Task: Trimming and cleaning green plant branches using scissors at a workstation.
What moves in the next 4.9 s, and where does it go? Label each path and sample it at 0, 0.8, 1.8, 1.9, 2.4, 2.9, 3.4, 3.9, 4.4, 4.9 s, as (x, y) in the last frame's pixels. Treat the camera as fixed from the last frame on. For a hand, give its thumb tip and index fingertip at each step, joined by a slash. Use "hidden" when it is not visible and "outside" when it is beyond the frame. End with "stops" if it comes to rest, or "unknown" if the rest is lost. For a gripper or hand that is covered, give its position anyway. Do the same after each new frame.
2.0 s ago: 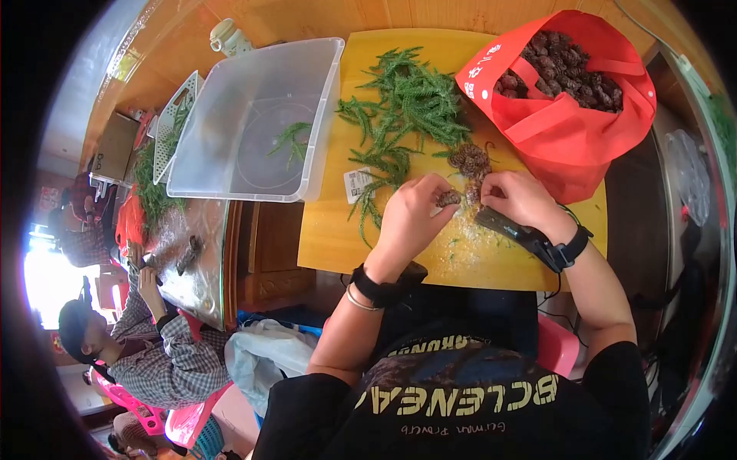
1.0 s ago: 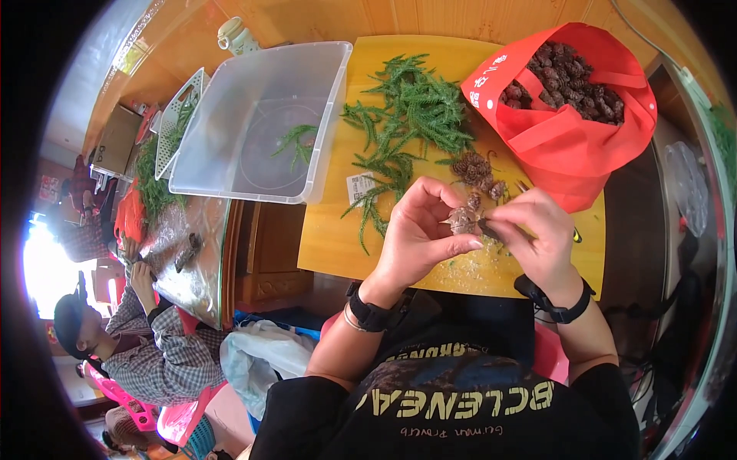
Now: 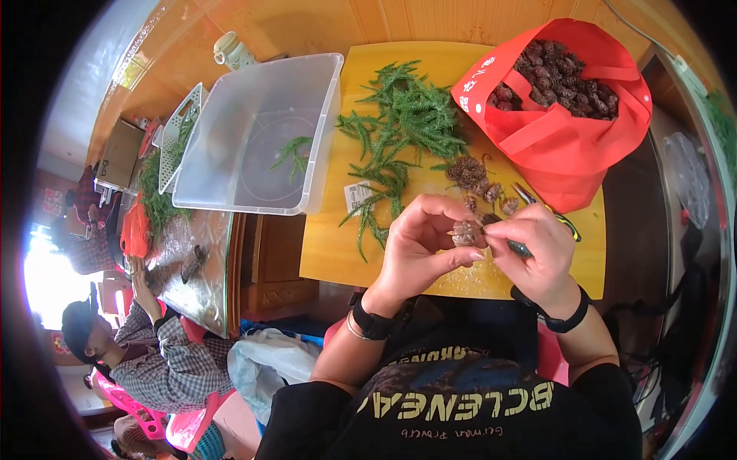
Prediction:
small brown pine cone: (466, 233) (462, 241) (457, 260) (457, 259) (457, 264) (461, 254) (463, 245) (473, 242) (474, 246) (473, 249)
left hand: (480, 261)/(455, 216) (444, 241)/(463, 223) (445, 253)/(458, 245) (445, 252)/(458, 245) (445, 253)/(458, 247) (472, 261)/(471, 253) (464, 237)/(467, 227) (462, 240)/(471, 228) (460, 244)/(470, 234) (461, 249)/(471, 239)
right hand: (493, 237)/(494, 229) (490, 237)/(502, 227) (496, 257)/(491, 247) (495, 258)/(490, 248) (493, 266)/(481, 256) (493, 265)/(458, 238) (511, 239)/(486, 211) (490, 251)/(490, 231) (493, 250)/(499, 247) (489, 258)/(499, 251)

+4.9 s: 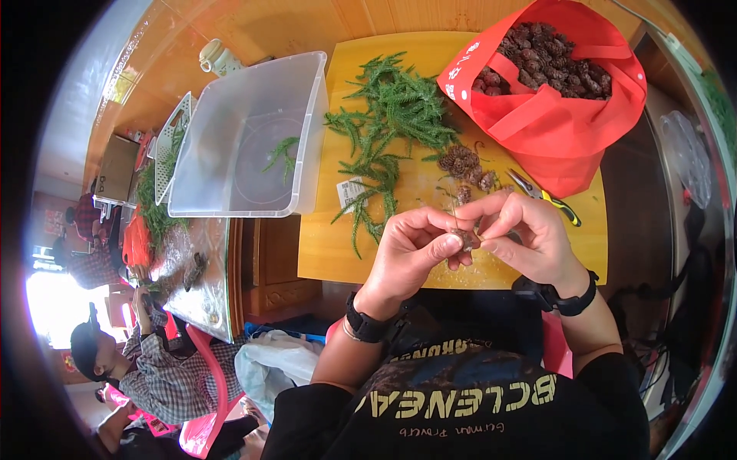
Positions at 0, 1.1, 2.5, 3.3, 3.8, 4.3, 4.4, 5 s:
small brown pine cone: (466, 239) (468, 255) (473, 254) (469, 259) (465, 250) (472, 236) (474, 239) (443, 219)
thin wire: hidden (498, 233) (500, 247) hidden hidden hidden hidden (434, 195)
left hand: (454, 240)/(464, 229) (465, 258)/(472, 243) (470, 257)/(470, 244) (465, 264)/(464, 250) (464, 260)/(458, 246) (476, 251)/(464, 238) (476, 250)/(463, 234) (427, 218)/(432, 205)
right hand: (483, 248)/(494, 240) (486, 266)/(479, 239) (491, 228)/(497, 226) (479, 271)/(476, 248) (473, 262)/(482, 250) (479, 247)/(486, 234) (489, 241)/(485, 220) (558, 228)/(561, 214)

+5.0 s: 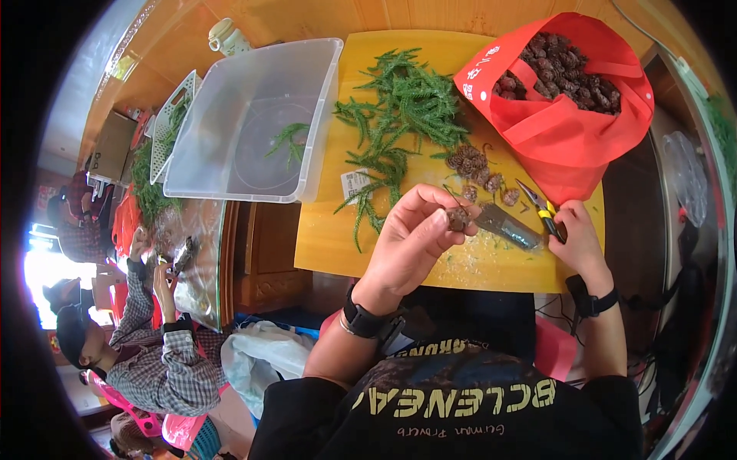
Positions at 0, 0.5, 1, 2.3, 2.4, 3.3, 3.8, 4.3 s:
small brown pine cone: (457, 219) (457, 211) (460, 215) (459, 212) (462, 210) (457, 209) (455, 198) (460, 205)
yellow and black pliers: (545, 214) (549, 231) (527, 234) (521, 231) (522, 231) (522, 230) (531, 227) (555, 214)
left hand: (442, 216)/(447, 203) (439, 199)/(446, 193) (443, 206)/(446, 200) (447, 211)/(447, 200) (451, 216)/(448, 200) (464, 221)/(455, 197) (459, 209)/(443, 189) (462, 220)/(446, 201)
right hand: (557, 235)/(562, 222) (555, 258)/(560, 251) (531, 254)/(547, 255) (528, 249)/(546, 249) (527, 248)/(546, 250) (522, 251)/(537, 252) (543, 261)/(544, 253) (560, 238)/(571, 236)

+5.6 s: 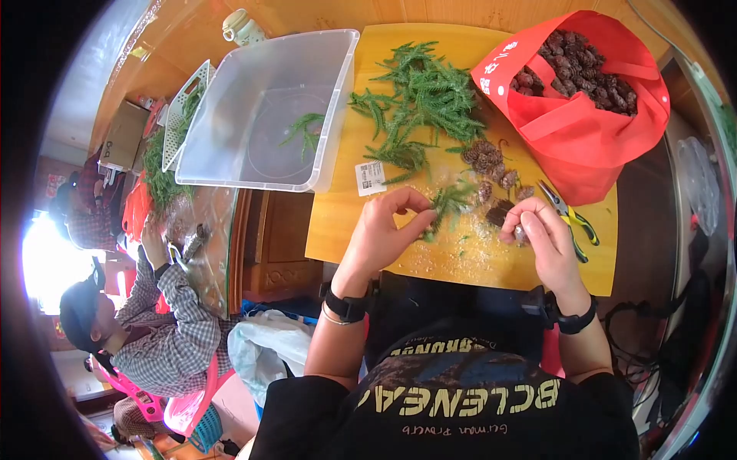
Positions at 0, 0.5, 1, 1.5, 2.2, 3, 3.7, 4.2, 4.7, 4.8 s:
small brown pine cone: (521, 233) (520, 232) (519, 231) (522, 232) (527, 230) (532, 238) (543, 236) hidden hidden hidden
green fir sprig: (447, 205) (471, 228) (471, 229) (471, 232) (468, 237) (468, 249) (492, 260) (497, 261) (496, 258) (491, 253)
left hand: (428, 215)/(418, 214) (452, 230)/(450, 215) (464, 229)/(453, 209) (463, 228)/(461, 211) (451, 224)/(447, 215) (459, 241)/(471, 220) (476, 244)/(477, 234) (476, 260)/(484, 239) (477, 245)/(474, 234) (468, 236)/(464, 224)
right hand: (525, 217)/(510, 222) (494, 225)/(519, 225) (483, 241)/(510, 234) (485, 240)/(513, 233) (489, 241)/(519, 234) (495, 245)/(529, 242) (504, 255)/(542, 239) (514, 238)/(539, 224) (498, 238)/(503, 227) (494, 245)/(501, 230)

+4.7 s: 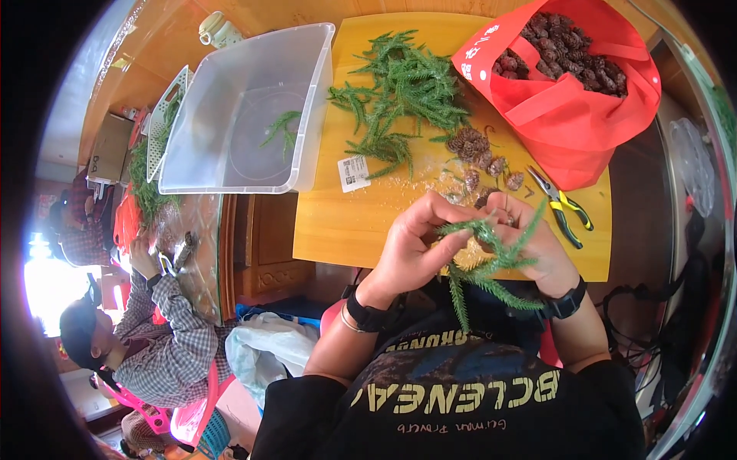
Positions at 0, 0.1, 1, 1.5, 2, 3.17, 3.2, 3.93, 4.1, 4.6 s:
yellow and black pliers: (558, 201) (558, 201) (555, 203) (572, 232) (525, 236) (512, 240) (511, 240) (511, 222) (536, 185) (554, 186)
green fir sprig: (486, 251) (481, 246) (475, 248) (482, 258) (479, 279) (478, 283) (478, 283) (470, 270) (470, 263) (454, 219)
left hand: (465, 238)/(461, 227) (455, 229)/(451, 216) (454, 223)/(447, 213) (467, 233)/(461, 219) (472, 250)/(465, 236) (472, 255)/(468, 241) (472, 255)/(468, 240) (463, 236)/(457, 228) (457, 238)/(451, 226) (428, 215)/(424, 201)
right hand: (487, 229)/(492, 217) (484, 236)/(490, 220) (564, 223)/(571, 205) (568, 255)/(568, 243) (550, 258)/(558, 244) (534, 261)/(540, 242) (533, 261)/(538, 242) (518, 245)/(530, 236) (545, 211)/(560, 207) (563, 217)/(572, 204)

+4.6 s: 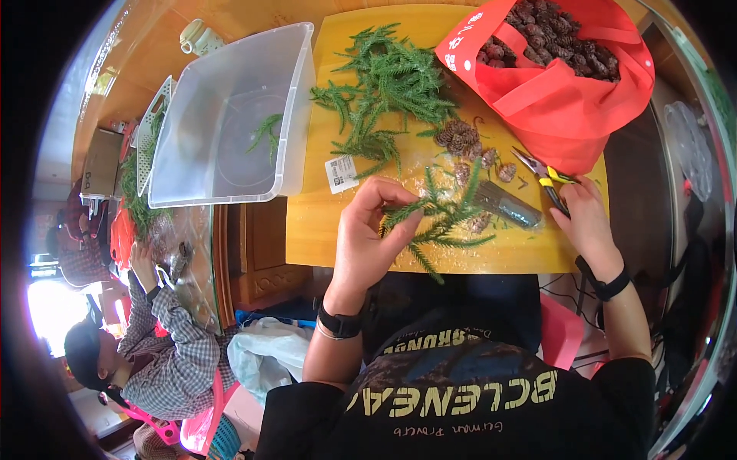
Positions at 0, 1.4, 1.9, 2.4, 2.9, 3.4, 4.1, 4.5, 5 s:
small brown pine cone: hidden (501, 210) (498, 214) (502, 218) (509, 211) (497, 273) (487, 227) (480, 223) (476, 224)
green fir sprig: (444, 219) (467, 186) (462, 210) (470, 227) (477, 224) (470, 213) stops
left hand: (418, 216)/(412, 201) (452, 235)/(462, 186) (465, 236)/(450, 171) (468, 240)/(467, 212) (465, 220)/(465, 205) (445, 212)/(433, 196) (456, 228)/(453, 206) (453, 227)/(442, 219) (450, 236)/(441, 226)
right hand: (558, 209)/(566, 194) (493, 228)/(493, 193) (496, 232)/(489, 201) (500, 242)/(490, 210) (506, 231)/(495, 200) (495, 278)/(500, 251) (485, 244)/(489, 185) (484, 235)/(484, 194) (481, 235)/(482, 195)

